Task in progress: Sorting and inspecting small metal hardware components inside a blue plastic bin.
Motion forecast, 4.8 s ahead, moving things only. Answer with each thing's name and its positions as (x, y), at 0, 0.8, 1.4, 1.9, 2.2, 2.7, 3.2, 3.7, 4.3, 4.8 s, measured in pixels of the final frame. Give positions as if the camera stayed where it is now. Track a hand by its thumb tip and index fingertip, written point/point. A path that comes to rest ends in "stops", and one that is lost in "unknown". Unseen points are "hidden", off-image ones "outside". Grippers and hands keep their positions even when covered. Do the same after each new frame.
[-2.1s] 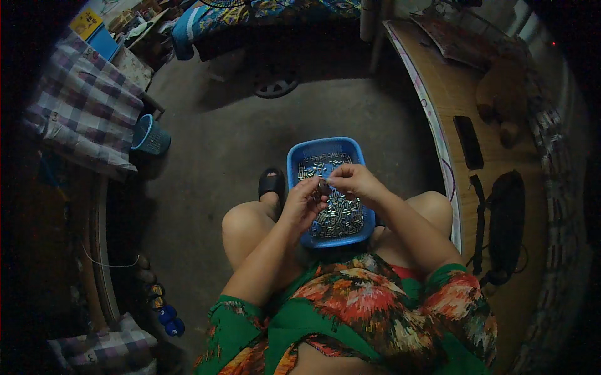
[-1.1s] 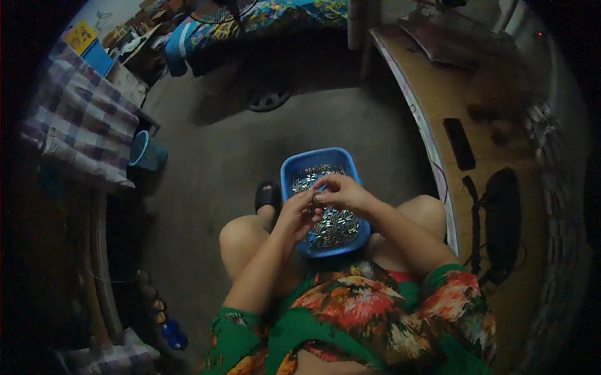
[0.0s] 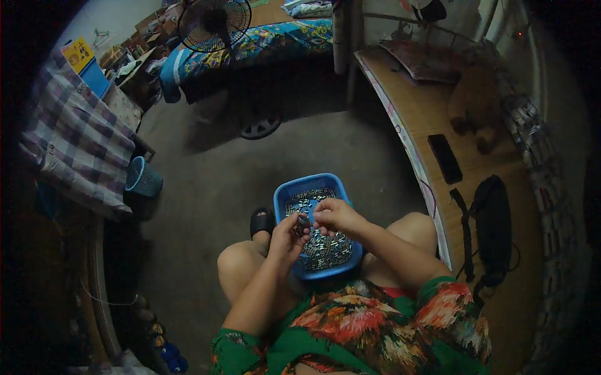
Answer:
left hand: (293, 213)/(303, 216) (299, 215)/(308, 215) (301, 214)/(308, 218) (301, 213)/(308, 218) (301, 213)/(309, 218) (300, 211)/(311, 218) (308, 220)/(313, 224) (301, 215)/(309, 218) stops

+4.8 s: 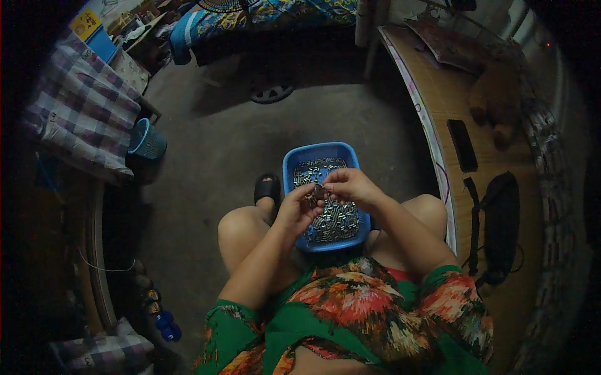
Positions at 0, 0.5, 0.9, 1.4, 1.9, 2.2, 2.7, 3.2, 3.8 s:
right hand: (328, 186)/(325, 184) (325, 188)/(325, 186) (324, 189)/(323, 184) (325, 187)/(326, 185) (325, 181)/(324, 183) (325, 182)/(325, 179) (333, 176)/(329, 172) (330, 179)/(326, 182) (323, 188)/(323, 186)

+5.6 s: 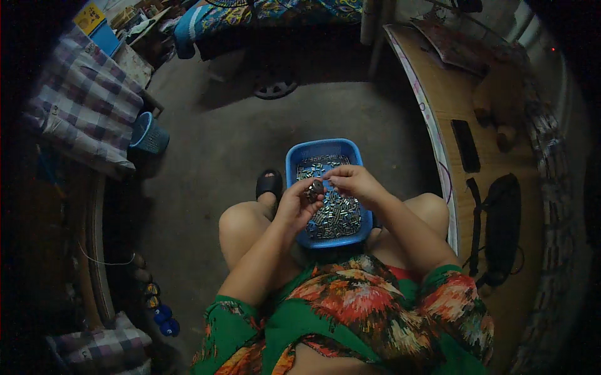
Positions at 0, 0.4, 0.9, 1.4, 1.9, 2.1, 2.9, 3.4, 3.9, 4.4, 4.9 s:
left hand: (310, 179)/(318, 181) (313, 181)/(320, 183) (313, 181)/(320, 185) (315, 181)/(322, 185) (318, 185)/(324, 189) (321, 186)/(325, 190) (311, 180)/(319, 186) (311, 180)/(318, 186) (299, 174)/(316, 179) stops

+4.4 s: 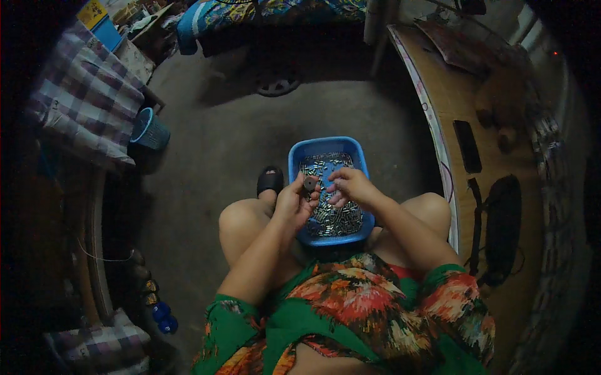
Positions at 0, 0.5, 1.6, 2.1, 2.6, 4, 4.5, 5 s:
small round metal hardware piece: (309, 185) (308, 184) (320, 190) (319, 190) (320, 193) (306, 182) (301, 182) (301, 184)
left hand: (299, 173)/(314, 179) (298, 172)/(313, 178) (315, 176)/(325, 185) (316, 177)/(323, 183) (319, 178)/(328, 183) (298, 169)/(307, 171) stops
right hand: (334, 181)/(328, 180) (334, 184)/(330, 181) (329, 185)/(327, 181) (328, 187)/(328, 183) (330, 186)/(327, 181) (332, 207)/(327, 194) (330, 220)/(319, 217) (328, 213)/(324, 208)

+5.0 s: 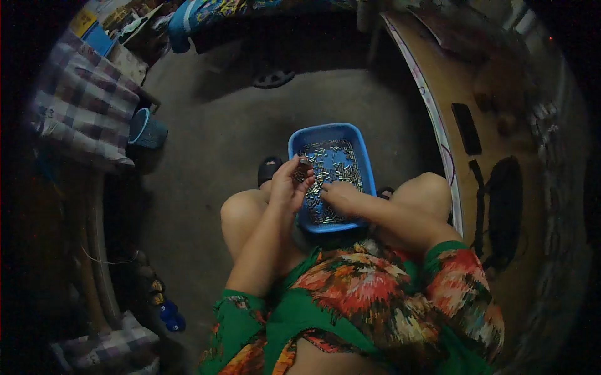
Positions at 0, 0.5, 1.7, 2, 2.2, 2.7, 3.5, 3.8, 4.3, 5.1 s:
small round metal hardware piece: (301, 172) (307, 172) (319, 175) (320, 175) (320, 176) (322, 171) (322, 178) (316, 177) (320, 175) (318, 172)
left hand: (294, 157)/(303, 159) (299, 160)/(310, 162) (313, 162)/(323, 169) (314, 162)/(322, 170) (315, 162)/(323, 171) (313, 160)/(324, 167) (317, 161)/(327, 172) (310, 161)/(318, 170) stops
right hand: (331, 200)/(326, 196) (337, 161)/(332, 163) (328, 164)/(327, 166) (328, 164)/(328, 166) (326, 167)/(328, 169) (330, 165)/(326, 163) (328, 175)/(328, 171) (328, 167)/(327, 169) (326, 168)/(325, 167) (335, 162)/(332, 159)

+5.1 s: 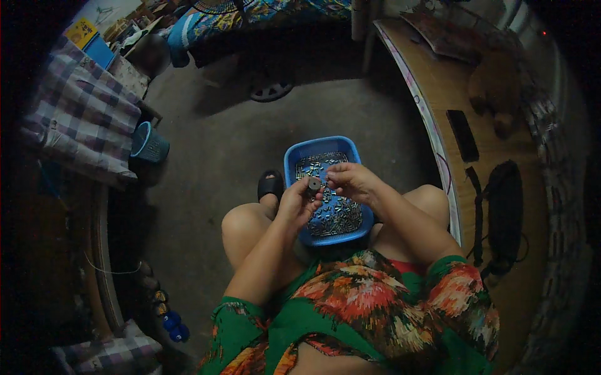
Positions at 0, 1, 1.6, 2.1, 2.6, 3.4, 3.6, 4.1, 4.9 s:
right hand: (330, 174)/(327, 171) (318, 175)/(320, 180) (318, 180)/(321, 182) (322, 177)/(329, 179) (328, 168)/(325, 173) (332, 174)/(332, 176) (331, 174)/(328, 175) (325, 180)/(325, 179) (324, 180)/(325, 177)

